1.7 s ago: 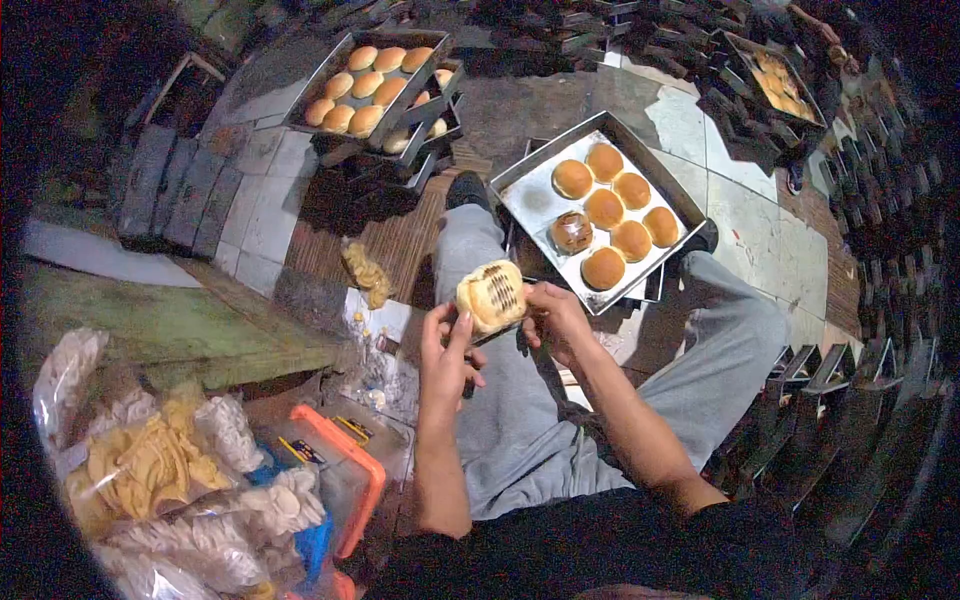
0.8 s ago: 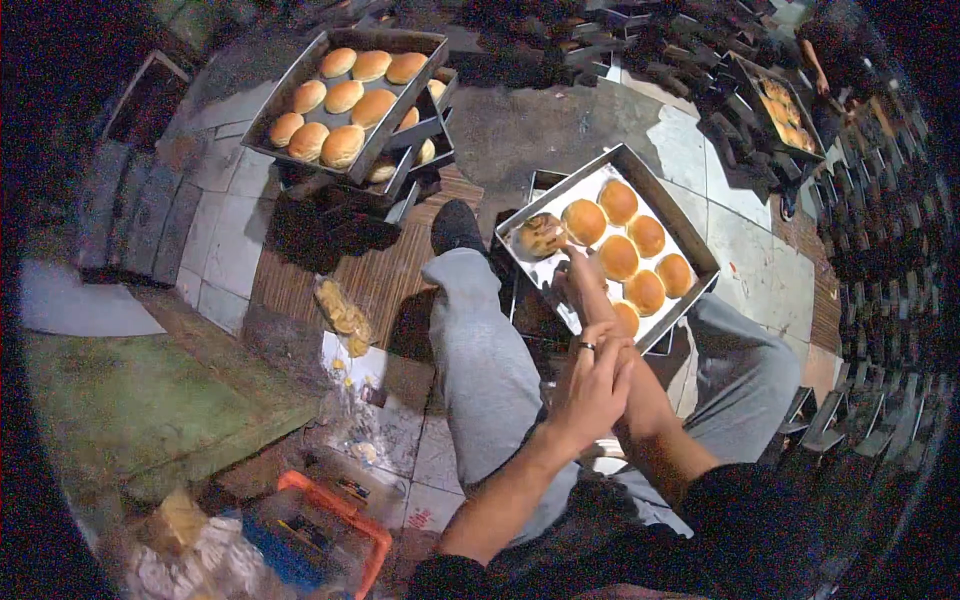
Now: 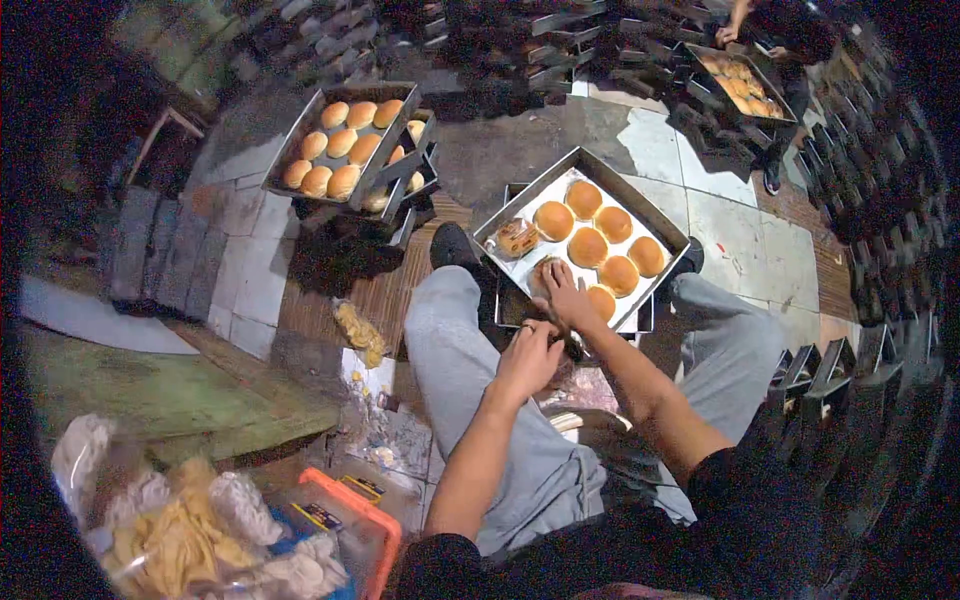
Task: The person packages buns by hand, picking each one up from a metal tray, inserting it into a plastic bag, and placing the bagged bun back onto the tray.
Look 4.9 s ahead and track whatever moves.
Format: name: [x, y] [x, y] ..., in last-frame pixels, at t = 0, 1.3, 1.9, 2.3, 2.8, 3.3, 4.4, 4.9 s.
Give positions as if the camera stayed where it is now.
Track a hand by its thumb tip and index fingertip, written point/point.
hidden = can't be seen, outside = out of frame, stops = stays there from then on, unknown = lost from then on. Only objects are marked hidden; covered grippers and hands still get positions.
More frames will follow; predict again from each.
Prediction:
stack of printed plastic bags: hidden hidden [642, 502] [642, 502] [642, 502] [649, 504] [615, 381] [581, 395]
left hand: [561, 342]/[552, 329] [554, 248]/[525, 221] [633, 346]/[619, 343] [541, 351]/[534, 347] [540, 379]/[540, 379] [618, 389]/[604, 389] [605, 385]/[602, 355] [571, 397]/[573, 364]
right hand: [538, 298]/[547, 264] [696, 355]/[728, 316] [677, 489]/[676, 489] [640, 511]/[644, 511] [656, 509]/[660, 510] [644, 515]/[655, 514] [596, 472]/[624, 420] [602, 393]/[604, 381]

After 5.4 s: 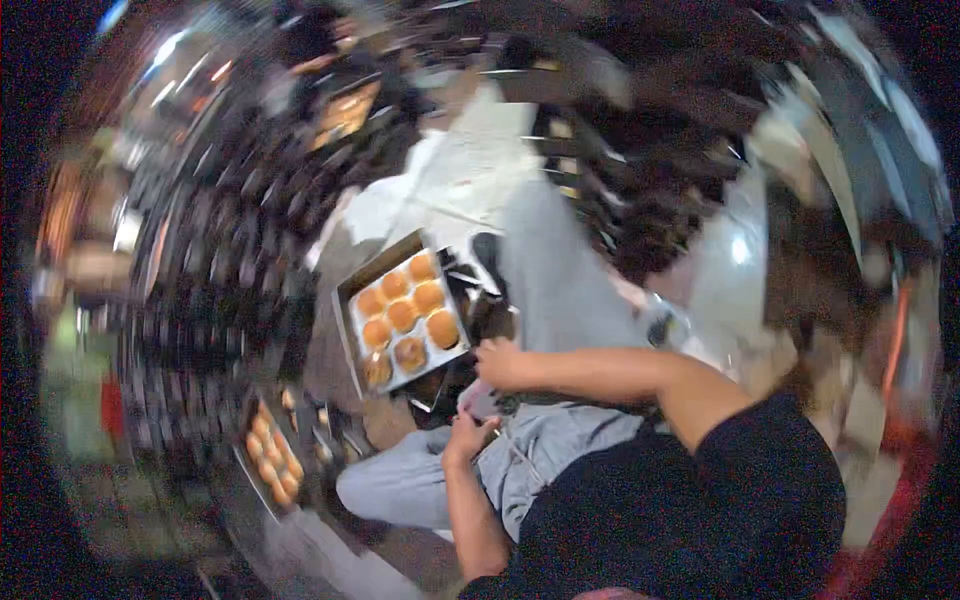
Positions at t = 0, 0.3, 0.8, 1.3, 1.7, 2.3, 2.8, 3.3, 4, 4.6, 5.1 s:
stack of printed plastic bags: [480, 402] [483, 403] [450, 415] [450, 418] [452, 417] [499, 395] [494, 401] [490, 405] [471, 404] [489, 401] [489, 401]
stack of printed plastic bags: hidden [668, 328] [668, 328] [666, 327] [665, 327] [628, 260] [428, 373] [482, 403] hidden hidden hidden
clear printed plastic bag: hidden hidden hidden hidden hidden hidden hidden hidden hidden [423, 388] [405, 377]
left hand: [501, 423]/[475, 405] [461, 403]/[446, 400] [443, 410]/[444, 412] [449, 414]/[449, 411] [453, 420]/[453, 417] [436, 358]/[445, 359] [430, 377]/[426, 363] [427, 421]/[424, 420] [468, 405]/[471, 410] [417, 385]/[415, 384] [405, 393]/[390, 362]
right hand: [491, 381]/[487, 371] [603, 286]/[607, 277] [666, 334]/[672, 319] [668, 324]/[671, 317] [668, 323]/[672, 316] [632, 292]/[637, 281] [440, 362]/[418, 334] [501, 373]/[486, 370] [482, 401]/[469, 393] [424, 375]/[411, 360] [427, 420]/[388, 376]

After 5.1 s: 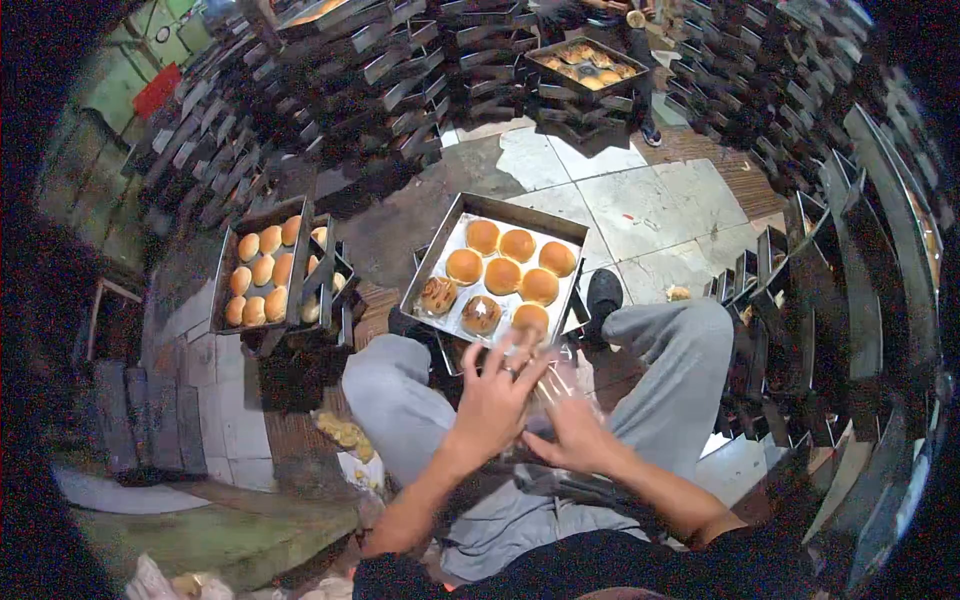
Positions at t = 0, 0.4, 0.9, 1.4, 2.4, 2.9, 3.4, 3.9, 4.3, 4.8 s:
clear printed plastic bag: [546, 384] [421, 292] [355, 303] [383, 301] [405, 305] stops
left hand: [526, 393]/[544, 358] [411, 283]/[423, 280] [334, 293]/[352, 285] [364, 290]/[376, 284] [385, 290]/[401, 284] [386, 294]/[398, 289] stops
right hand: [529, 437]/[532, 369] [452, 378]/[453, 330] [531, 303]/[534, 315] [510, 298]/[515, 296] outside outside [396, 569]/[393, 549] [393, 472]/[400, 450] [448, 417]/[462, 398] [562, 382]/[581, 367]

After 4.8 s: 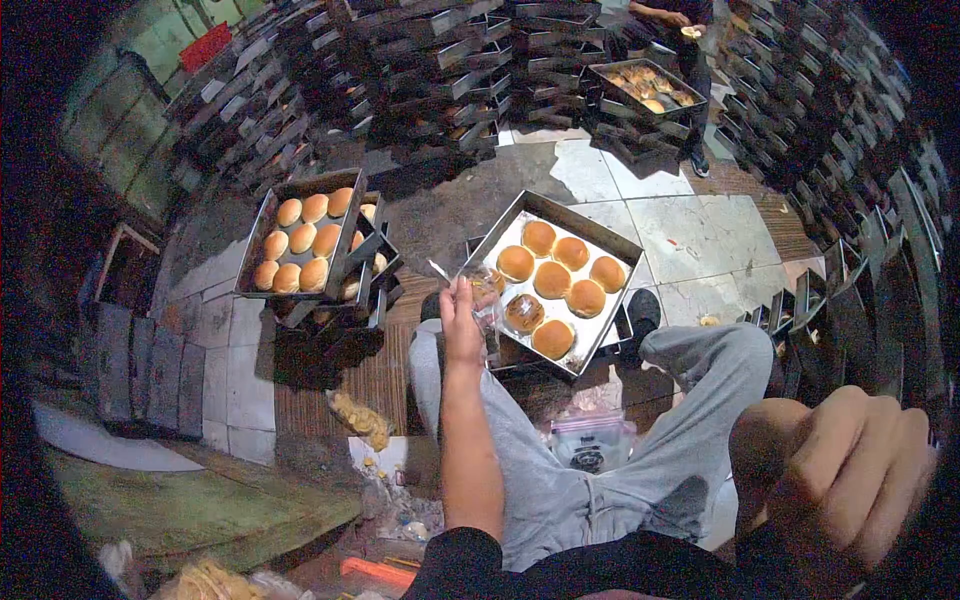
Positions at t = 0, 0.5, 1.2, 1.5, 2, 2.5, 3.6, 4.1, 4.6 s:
round golden bun: [554, 339] [554, 339] [554, 339] [554, 339] [554, 339] [554, 339] [568, 322] [636, 357] [549, 331]
clear printed plastic bag: [475, 295] [475, 297] [482, 290] [480, 292] [481, 294] [481, 283] [464, 279] [533, 301] [511, 311]
left hand: [459, 281]/[465, 279] [461, 280]/[467, 278] [471, 278]/[476, 279] [472, 279]/[473, 278] [469, 280]/[470, 282] [478, 276]/[483, 274] [448, 273]/[458, 267] [508, 287]/[533, 282] [504, 311]/[533, 296]
right hand: [741, 366]/[752, 355] [833, 385]/[842, 383] [796, 440]/[794, 426] [854, 501]/[837, 485] [769, 426]/[771, 395] [576, 323]/[593, 326] [575, 307]/[580, 306] [640, 385]/[645, 340] [582, 380]/[561, 349]

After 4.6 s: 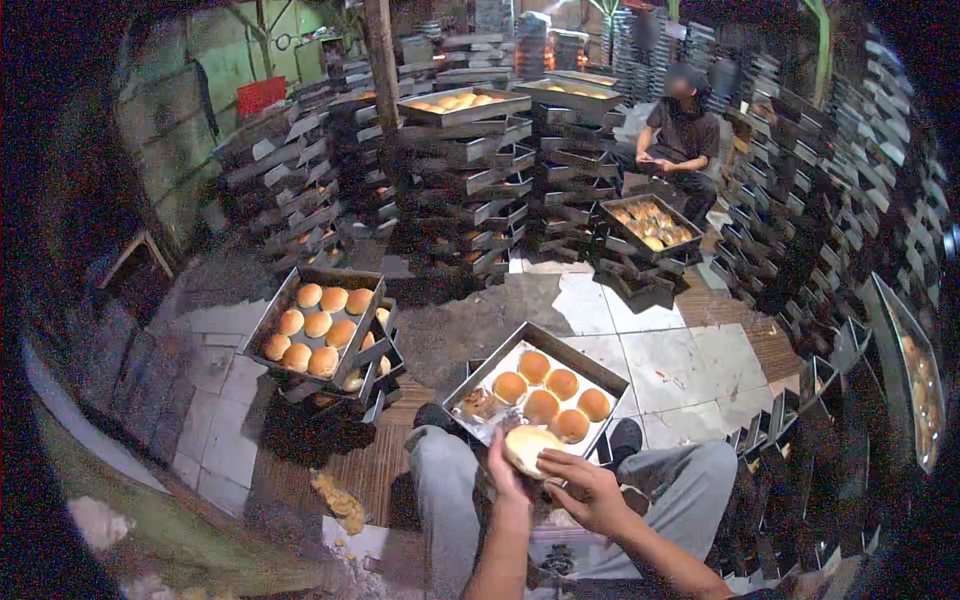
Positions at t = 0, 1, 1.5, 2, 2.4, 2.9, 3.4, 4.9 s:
round golden bun: [533, 450] [545, 440] [512, 499] [482, 485] [493, 477] [538, 515] [497, 485] [484, 475]
clear printed plastic bag: [502, 430] [544, 440] [509, 490] [488, 484] [499, 478] [534, 513] [497, 483] [485, 475]
left hand: [496, 430]/[522, 420] [518, 445]/[541, 434] [481, 503]/[518, 489] [456, 476]/[449, 464] [451, 471]/[450, 474] [504, 496]/[491, 495] [469, 503]/[460, 501] [451, 487]/[441, 488]
right hand: [556, 492]/[541, 465] [544, 499]/[548, 494] [546, 515]/[545, 497] [507, 475]/[501, 461] [525, 463]/[524, 459] [574, 480]/[573, 477] [545, 485]/[543, 483] [529, 463]/[530, 470]

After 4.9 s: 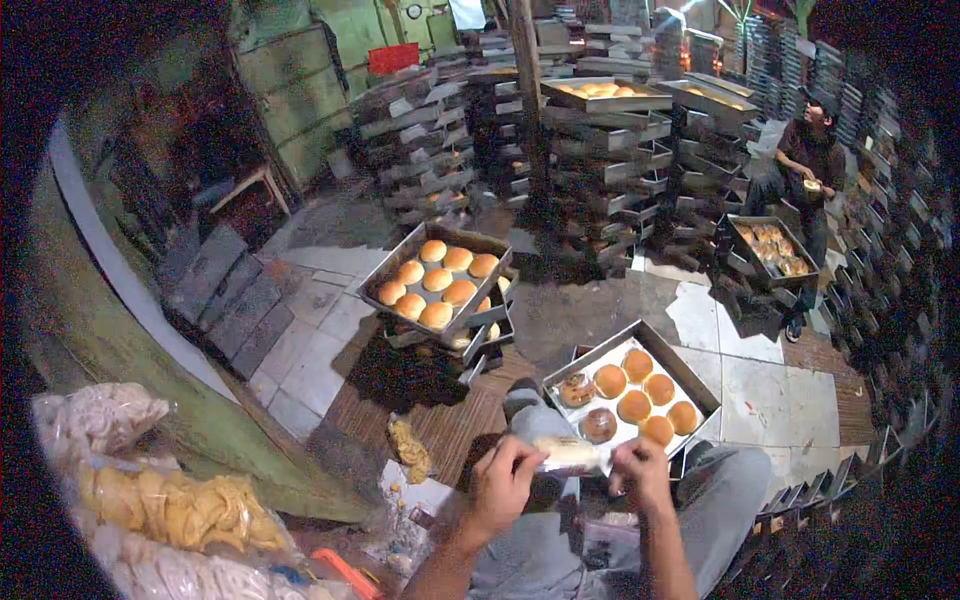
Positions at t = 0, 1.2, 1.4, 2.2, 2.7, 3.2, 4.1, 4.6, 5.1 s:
round golden bun: [567, 456] [625, 458] [625, 458] [625, 458] [625, 458] [625, 458] [625, 458] [625, 458] hidden
round golden bun: [682, 417] [682, 417] [682, 417] [682, 417] [682, 417] [682, 417] [679, 415] [733, 417] [631, 448]
clear printed plastic bag: [567, 456] [625, 458] [625, 458] [625, 458] [625, 458] [625, 458] [625, 458] [625, 458] hidden
clear printed plastic bag: hidden hidden hidden [637, 518] [645, 449] [581, 370] [613, 377] [596, 369] [598, 402]
left hand: [540, 456]/[529, 455] [592, 397]/[581, 394] [601, 408]/[593, 404] [620, 496]/[619, 488] [665, 489]/[681, 449] [577, 355]/[579, 352] [608, 361]/[609, 358] [593, 354]/[600, 353] [579, 379]/[604, 381]
right hand: [616, 452]/[614, 460] [637, 479]/[643, 475] [599, 554]/[599, 541] [663, 524]/[669, 510] [629, 516]/[662, 450] [610, 484]/[613, 461] [682, 402]/[688, 410] [753, 420]/[746, 411] [630, 474]/[649, 426]

